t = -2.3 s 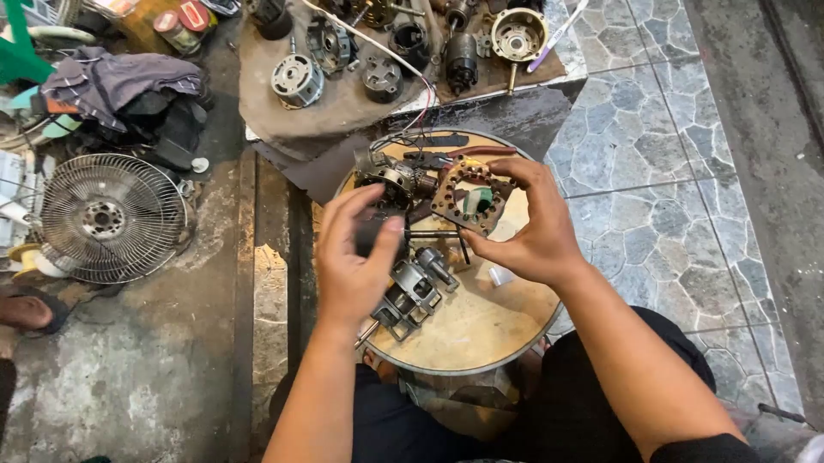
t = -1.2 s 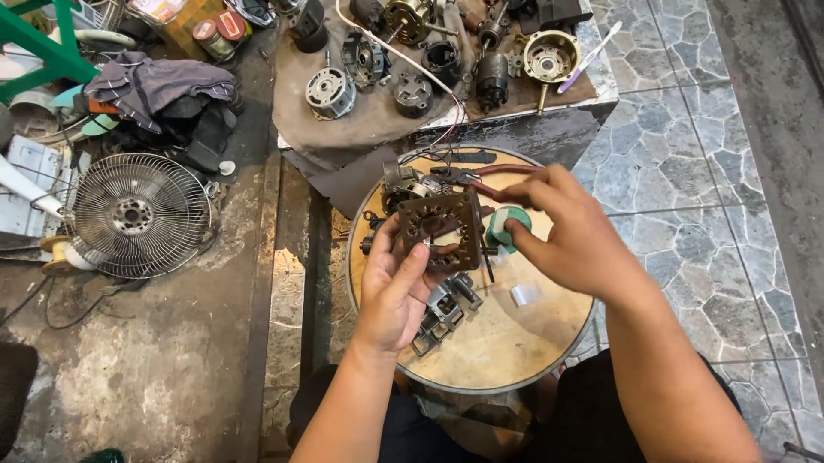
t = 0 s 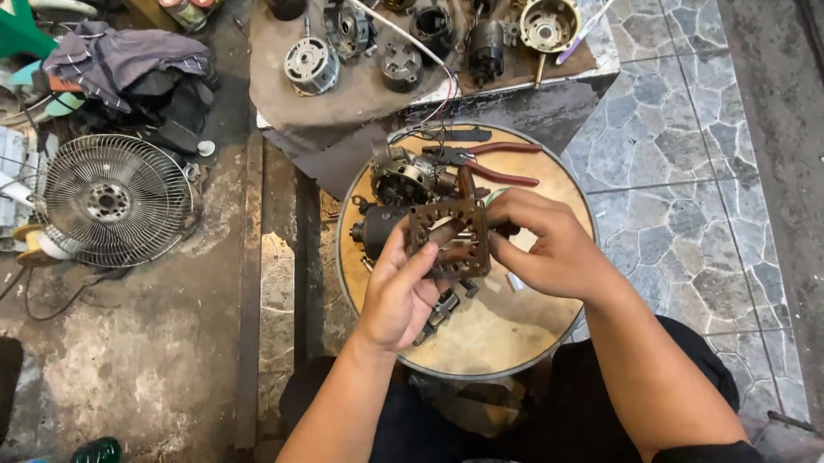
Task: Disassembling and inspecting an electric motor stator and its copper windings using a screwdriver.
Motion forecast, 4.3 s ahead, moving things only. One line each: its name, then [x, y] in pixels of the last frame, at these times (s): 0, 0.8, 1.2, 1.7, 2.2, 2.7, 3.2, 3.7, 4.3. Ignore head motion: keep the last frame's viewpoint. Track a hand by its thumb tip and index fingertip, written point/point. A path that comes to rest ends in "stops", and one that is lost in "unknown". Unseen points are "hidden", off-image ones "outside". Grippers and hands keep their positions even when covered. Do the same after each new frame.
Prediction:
square brown stator core: [448, 239] [450, 241] [443, 243] [447, 246] [448, 249] [449, 247] [436, 261] [423, 258] [433, 237]
left hand: [430, 250]/[432, 211] [440, 267]/[425, 204] [453, 278]/[418, 203] [480, 290]/[427, 202] [484, 295]/[430, 205] [479, 293]/[426, 203] [439, 276]/[447, 217] [379, 244]/[451, 204] [400, 241]/[428, 211]
right hand: [485, 233]/[482, 234] [501, 228]/[498, 225] [492, 241]/[485, 219] [502, 246]/[490, 215] [494, 252]/[486, 250] [493, 251]/[485, 250] [467, 274]/[461, 266] [449, 276]/[444, 270] [460, 252]/[458, 248]

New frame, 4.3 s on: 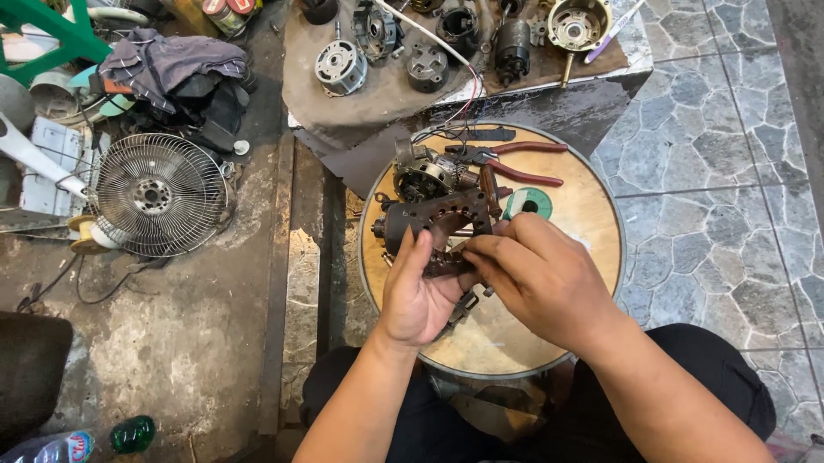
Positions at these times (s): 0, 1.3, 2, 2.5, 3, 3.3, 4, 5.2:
square brown stator core: [449, 233] [458, 227] [473, 212] [465, 204] [470, 211] [473, 214] [471, 217] [462, 205]
left hand: [416, 236]/[446, 208] [461, 267]/[456, 209] [466, 252]/[448, 209] [446, 246]/[428, 215] [450, 247]/[434, 218] [453, 251]/[436, 219] [457, 249]/[444, 221] [446, 241]/[432, 215]
right hand: [474, 248]/[472, 244] [496, 236]/[486, 224] [499, 217]/[499, 214] [494, 221]/[492, 218] [482, 235]/[482, 222] [486, 224]/[481, 221] [508, 239]/[484, 216] [475, 230]/[476, 214]

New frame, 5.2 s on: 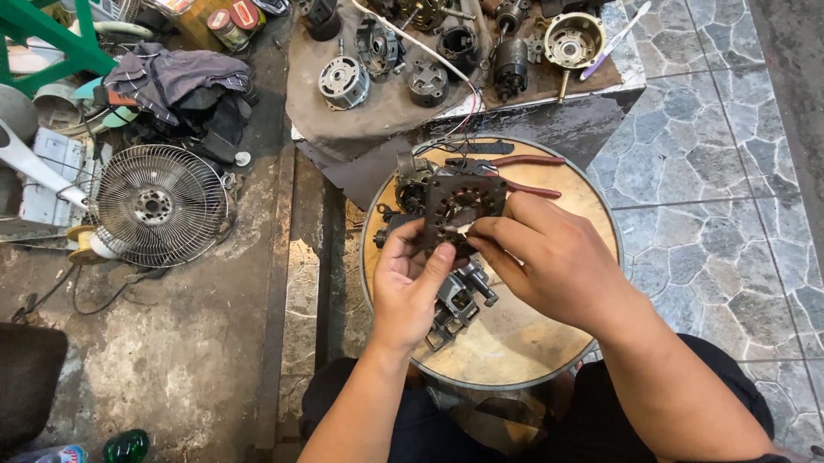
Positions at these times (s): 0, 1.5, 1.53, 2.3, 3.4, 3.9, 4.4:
square brown stator core: [465, 216] [466, 224] [466, 224] [463, 224] [461, 231] [460, 230] [431, 213]
left hand: [449, 251]/[435, 226] [449, 259]/[434, 228] [448, 258]/[435, 228] [449, 258]/[439, 228] [438, 256]/[433, 232] [441, 256]/[434, 228] [415, 240]/[403, 218]
right hand: [478, 241]/[479, 225] [456, 271]/[450, 252] [457, 269]/[451, 251] [458, 236]/[467, 229] [470, 237]/[461, 227] [473, 237]/[456, 231] [527, 200]/[521, 189]

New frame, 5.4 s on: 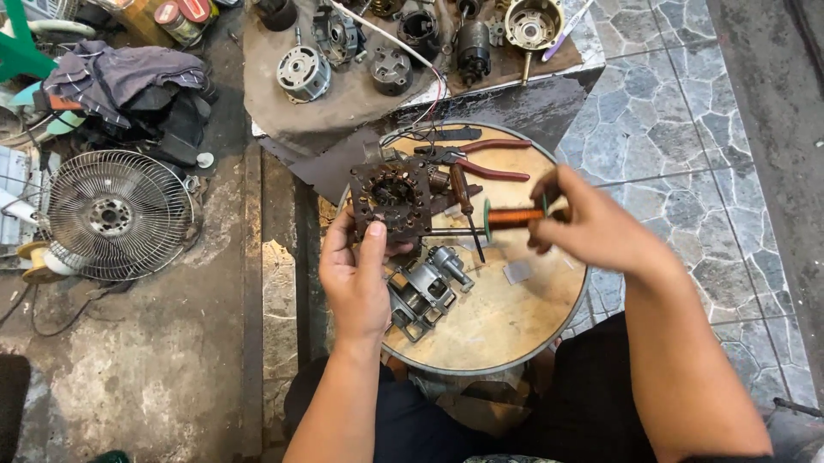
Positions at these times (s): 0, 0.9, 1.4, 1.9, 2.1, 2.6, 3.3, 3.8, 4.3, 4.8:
square brown stator core: [391, 198] [397, 198] [397, 199] [405, 199] [403, 200] [383, 190] [368, 190] [368, 192] [375, 196] [368, 194]
green spool of copper wire: [514, 217] [515, 236] [507, 252] [536, 234] [525, 240] [505, 226] [480, 234] [468, 225] [459, 221] [461, 221]
metal motor housing with gearbox and shaft: [422, 292] [422, 292] [422, 292] [422, 292] [422, 292] [422, 292] [422, 292] [422, 292] [422, 292] [406, 298]
left hand: [376, 227]/[366, 205] [383, 229]/[371, 207] [381, 228]/[370, 208] [391, 228]/[377, 209] [391, 229]/[376, 208] [371, 221]/[352, 202] [357, 214]/[343, 202] [357, 216]/[343, 205] [367, 218]/[353, 206] [357, 215]/[344, 203]
right hand: [543, 238]/[534, 203] [529, 243]/[526, 220] [519, 228]/[508, 226] [549, 210]/[539, 206] [536, 215]/[523, 209] [524, 203]/[529, 199] [490, 205]/[504, 210] [487, 213]/[491, 204] [480, 209]/[486, 194] [437, 331]/[419, 259]

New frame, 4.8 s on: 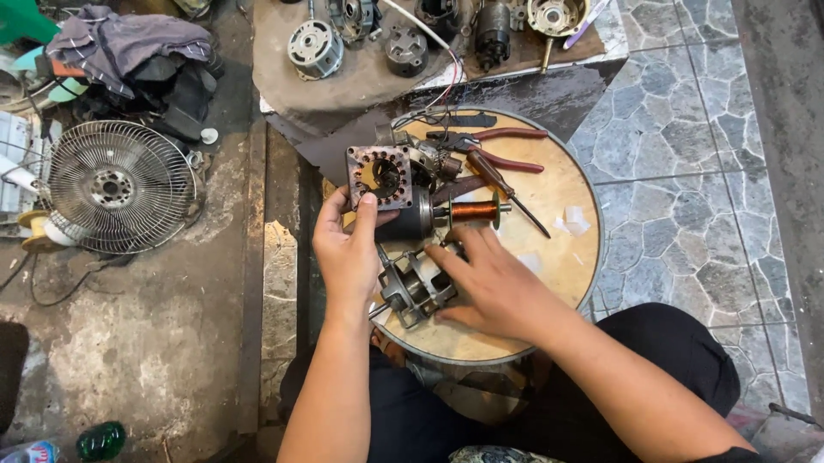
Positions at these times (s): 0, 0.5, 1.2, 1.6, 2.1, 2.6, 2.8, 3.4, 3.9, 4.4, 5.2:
square brown stator core: [380, 177] [380, 177] [396, 185] [397, 181] [426, 170] [447, 169] [440, 166] [471, 179] [478, 180] [463, 172] [466, 178]
metal motor housing with gearbox and shaft: [417, 286] [415, 286] [434, 283] stops
left hand: [368, 198]/[354, 185] [366, 196]/[355, 183] [376, 206]/[365, 190] [384, 206]/[368, 190] [409, 196]/[396, 172] [427, 191]/[412, 166] [417, 193]/[405, 167] [452, 218]/[437, 189] [455, 220]/[439, 190] [449, 211]/[430, 186] [433, 203]/[428, 185]
right hand: [442, 321]/[428, 246] [426, 339]/[424, 251] [506, 223]/[513, 198] [537, 180]/[540, 149] [529, 159]/[533, 136] [491, 178]/[505, 163] [481, 182]/[503, 148] [473, 190]/[471, 181] [484, 192]/[477, 192] [468, 221]/[466, 213] [466, 227]/[464, 220]

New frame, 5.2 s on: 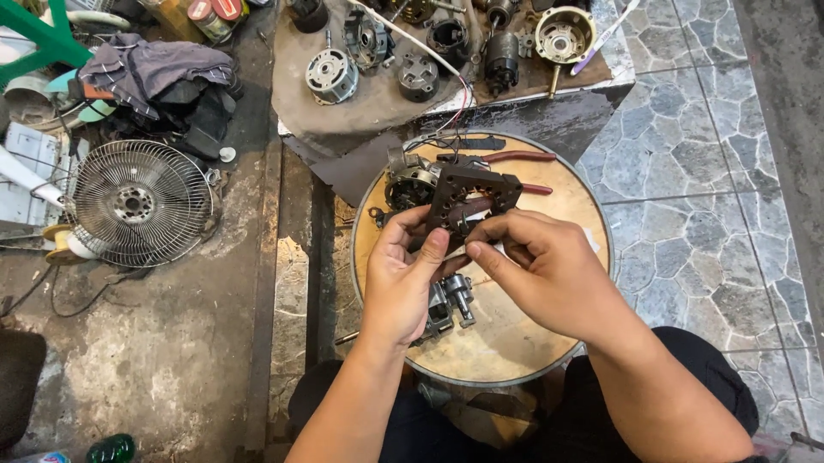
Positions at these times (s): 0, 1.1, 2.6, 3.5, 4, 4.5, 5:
square brown stator core: [472, 203] [485, 217] [469, 214] [474, 209] stops
left hand: [441, 227]/[436, 209] [464, 245]/[452, 220] [447, 239]/[438, 214] [444, 238]/[440, 209] [442, 239]/[438, 209] [443, 237]/[438, 207] [448, 237]/[443, 206]
right hand: [473, 252]/[471, 245] [488, 217]/[491, 209] [490, 240]/[455, 225] [490, 251]/[465, 213] [488, 253]/[463, 217] [490, 243]/[453, 225] [490, 235]/[455, 234]

